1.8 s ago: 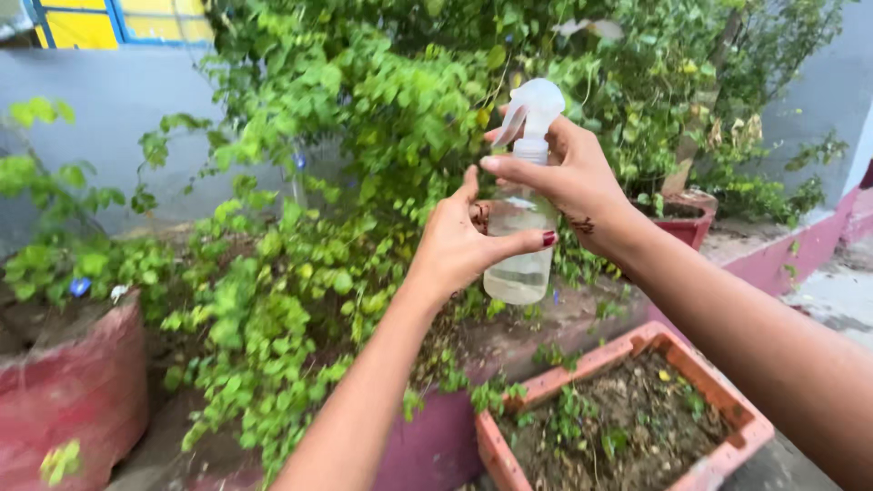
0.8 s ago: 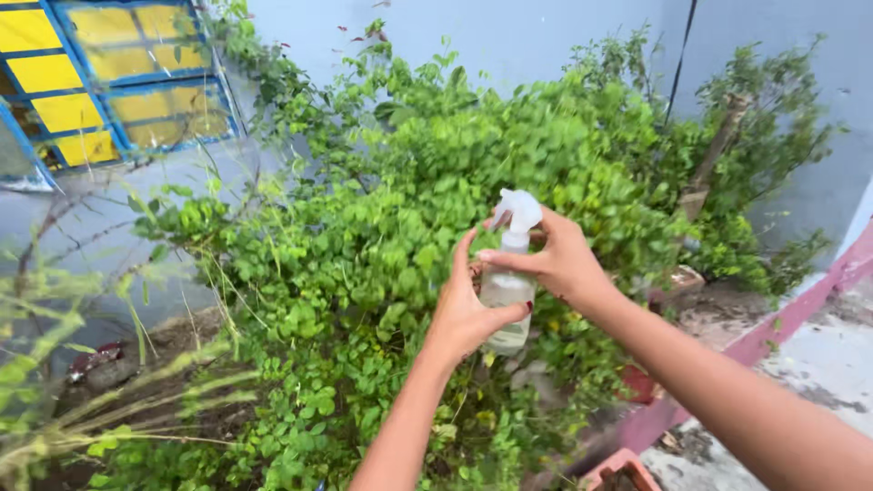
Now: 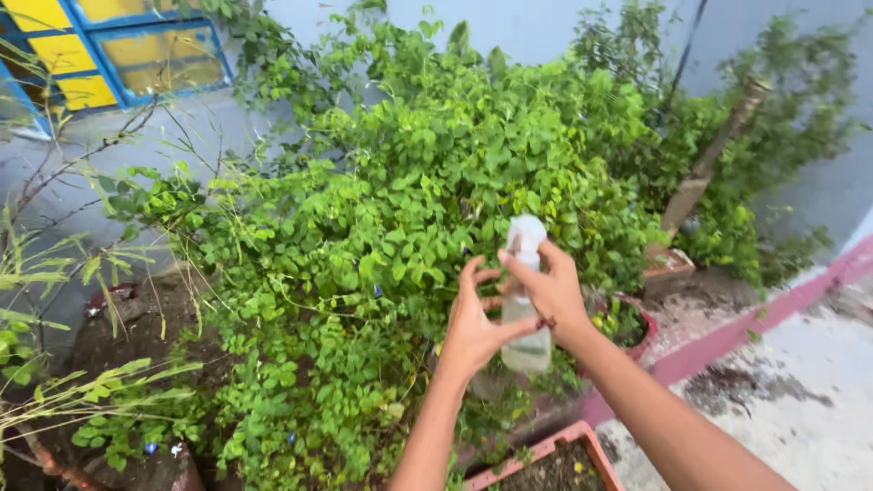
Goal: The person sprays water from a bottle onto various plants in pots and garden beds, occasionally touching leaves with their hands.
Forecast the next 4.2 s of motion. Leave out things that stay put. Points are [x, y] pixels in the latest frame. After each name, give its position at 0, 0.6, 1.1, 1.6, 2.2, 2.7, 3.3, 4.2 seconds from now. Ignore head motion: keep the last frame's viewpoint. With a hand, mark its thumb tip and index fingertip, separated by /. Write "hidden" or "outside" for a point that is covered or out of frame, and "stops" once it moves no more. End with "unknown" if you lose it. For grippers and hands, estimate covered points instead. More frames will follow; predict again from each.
clear plastic spray bottle: [527, 297] [548, 372] [538, 369] [538, 370] [539, 375] [546, 376] [551, 393] [554, 398]
left hand: [539, 327]/[481, 256] [424, 344]/[440, 344] [413, 364]/[424, 364] [412, 364]/[431, 349] [414, 361]/[436, 347] [414, 363]/[433, 350] [405, 394]/[415, 391] [423, 385]/[433, 391]
right hand: [506, 258]/[511, 253] [510, 355]/[509, 354] [498, 363]/[499, 360] [502, 356]/[502, 357] [500, 363]/[501, 364] [504, 363]/[507, 363] [510, 381]/[511, 380] [512, 391]/[517, 392]

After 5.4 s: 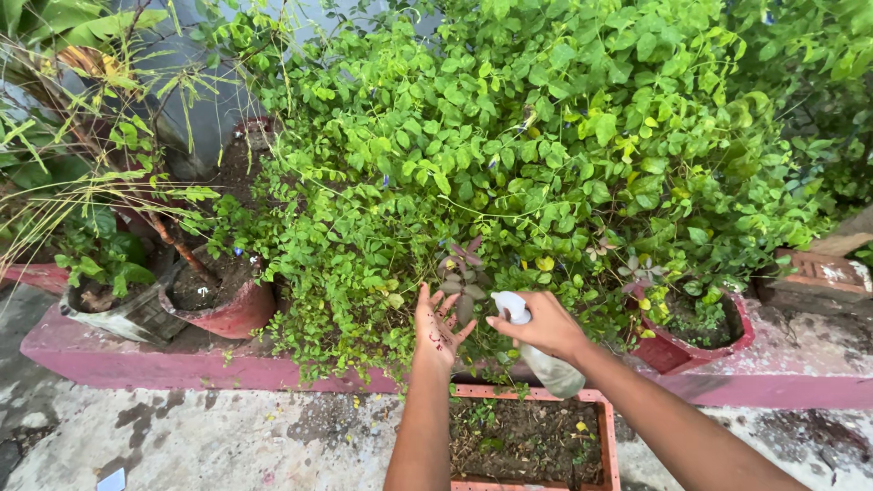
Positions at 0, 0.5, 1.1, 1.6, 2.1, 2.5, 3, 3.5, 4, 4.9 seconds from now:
clear plastic spray bottle: [540, 351] [536, 350] [547, 354] [545, 356] [538, 362] [532, 358] [531, 355] [529, 355] [525, 358] [492, 359]
left hand: [423, 284]/[441, 291] [426, 286]/[445, 291] [430, 291]/[445, 298] [430, 287]/[453, 292] [434, 284]/[458, 288] [432, 285]/[456, 287] [431, 285]/[455, 289] [429, 284]/[449, 292] [462, 302]/[428, 286] [408, 282]/[415, 281]
right hand: [491, 323]/[504, 325] [488, 323]/[506, 328] [498, 326]/[517, 330] [494, 331]/[513, 334] [481, 344]/[502, 339] [478, 342]/[500, 329] [478, 336]/[501, 335] [481, 330]/[497, 332] [486, 319]/[501, 328] [453, 324]/[467, 332]

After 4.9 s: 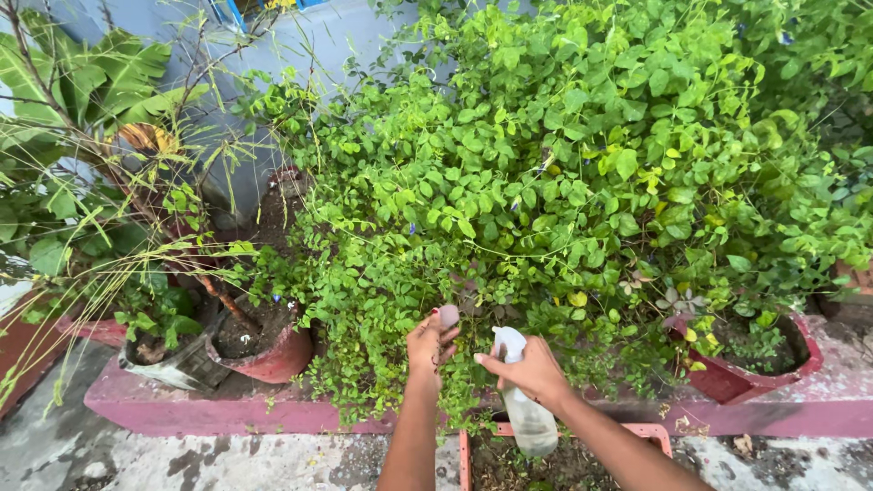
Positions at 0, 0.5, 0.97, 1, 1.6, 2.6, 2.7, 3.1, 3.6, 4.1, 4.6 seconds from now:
clear plastic spray bottle: [524, 396] [520, 399] [518, 395] [518, 394] [538, 384] [589, 310] [604, 279] [669, 191] [691, 115] [545, 95] [529, 146]
left hand: [435, 317]/[442, 315] [433, 313]/[442, 314] [432, 315]/[440, 314] [431, 315]/[440, 314] [430, 315]/[436, 315] [496, 276]/[502, 274] [526, 249]/[527, 242] [649, 195]/[627, 133] [733, 116]/[652, 39] [567, 33]/[537, 39] [565, 88]/[545, 96]
right hand: [482, 361]/[497, 368] [473, 358]/[490, 370] [471, 357]/[488, 368] [472, 356]/[488, 367] [500, 345]/[510, 351] [531, 264]/[545, 267] [550, 227]/[563, 232] [618, 114]/[646, 122] [655, 47]/[656, 61] [604, 38]/outside [603, 132]/[593, 95]

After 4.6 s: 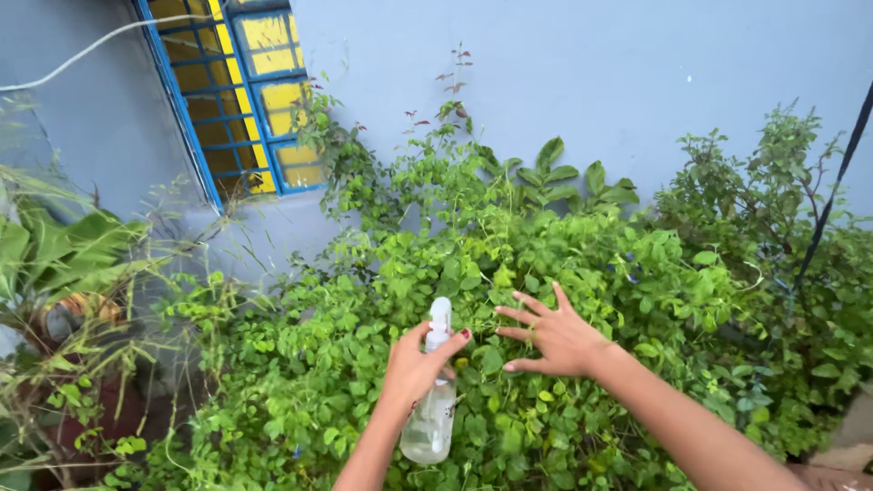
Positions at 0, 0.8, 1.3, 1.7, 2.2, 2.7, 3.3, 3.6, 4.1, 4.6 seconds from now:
clear plastic spray bottle: [434, 387] [465, 379] [446, 392] [406, 380] [380, 406] [390, 396] [375, 405] [359, 399] [346, 399] [340, 442]
left hand: [462, 336]/[452, 336] [480, 312]/[478, 335] [469, 330]/[463, 336] [411, 323]/[416, 318] [400, 348]/[396, 357] [411, 340]/[407, 353] [396, 349]/[398, 356] [374, 344]/[375, 352] [361, 341]/[361, 353] [354, 380]/[357, 389]
right hand: [509, 372]/[502, 331] [524, 372]/[503, 327] [509, 371]/[488, 325] [462, 338]/[457, 302] [454, 363]/[433, 332] [486, 361]/[447, 330] [487, 360]/[450, 330] [471, 356]/[443, 326] [396, 354]/[397, 316] [391, 418]/[373, 382]

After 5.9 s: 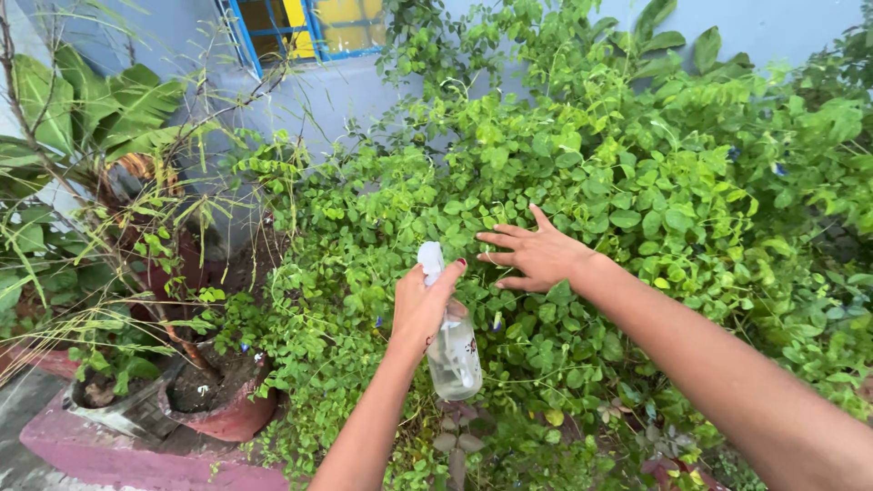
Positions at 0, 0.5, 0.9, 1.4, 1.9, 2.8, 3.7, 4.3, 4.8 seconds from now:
clear plastic spray bottle: [446, 327] [435, 339] [441, 354] [442, 381] [444, 383] [437, 386] [452, 365] [569, 310] [724, 313]
left hand: [461, 262]/[449, 280] [452, 273]/[439, 288] [455, 290]/[441, 305] [462, 311]/[454, 307] [460, 310]/[447, 333] [442, 314]/[430, 330] [439, 285]/[434, 315] [561, 231]/[532, 227] [711, 228]/[700, 212]
right hand: [499, 286]/[480, 256] [496, 288]/[474, 256] [496, 287]/[471, 254] [483, 358]/[447, 331] [536, 305]/[510, 269] [525, 304]/[497, 270] [466, 304]/[446, 260] [550, 321]/[541, 226] [709, 289]/[726, 192]

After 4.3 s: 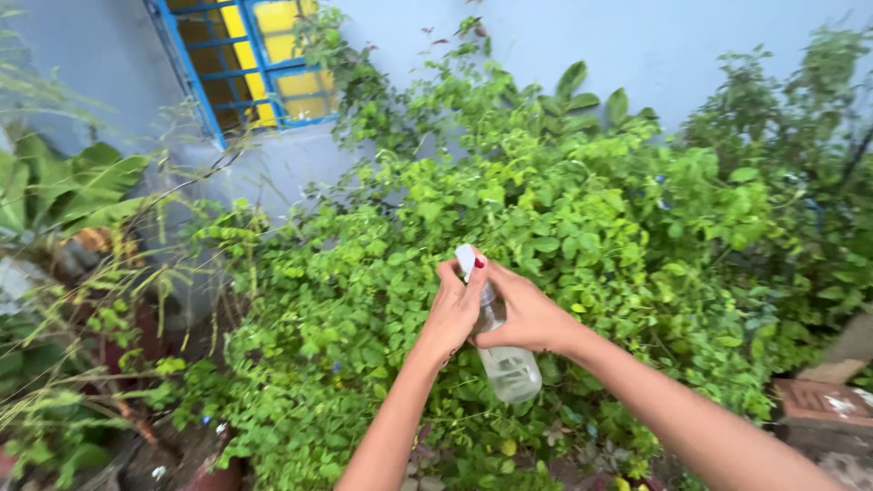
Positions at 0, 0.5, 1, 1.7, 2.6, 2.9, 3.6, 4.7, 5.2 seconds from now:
clear plastic spray bottle: [495, 329] [619, 319] [719, 350] [667, 366] [706, 416] [713, 438] [706, 445] outside outside
left hand: [479, 261]/[464, 261] [593, 249]/[596, 238] [630, 330]/[631, 292] [538, 337]/[541, 274] [644, 355]/[661, 304] [594, 341]/[618, 296] [589, 345]/[610, 295] [709, 405]/[708, 362] [728, 376]/[722, 337]
right hand: [478, 339]/[465, 259] [602, 300]/[607, 220] [712, 311]/[703, 278] [650, 315]/[637, 314] [688, 363]/[674, 343] [701, 381]/[686, 376] [696, 390]/[685, 389] [842, 452]/[823, 442] outside

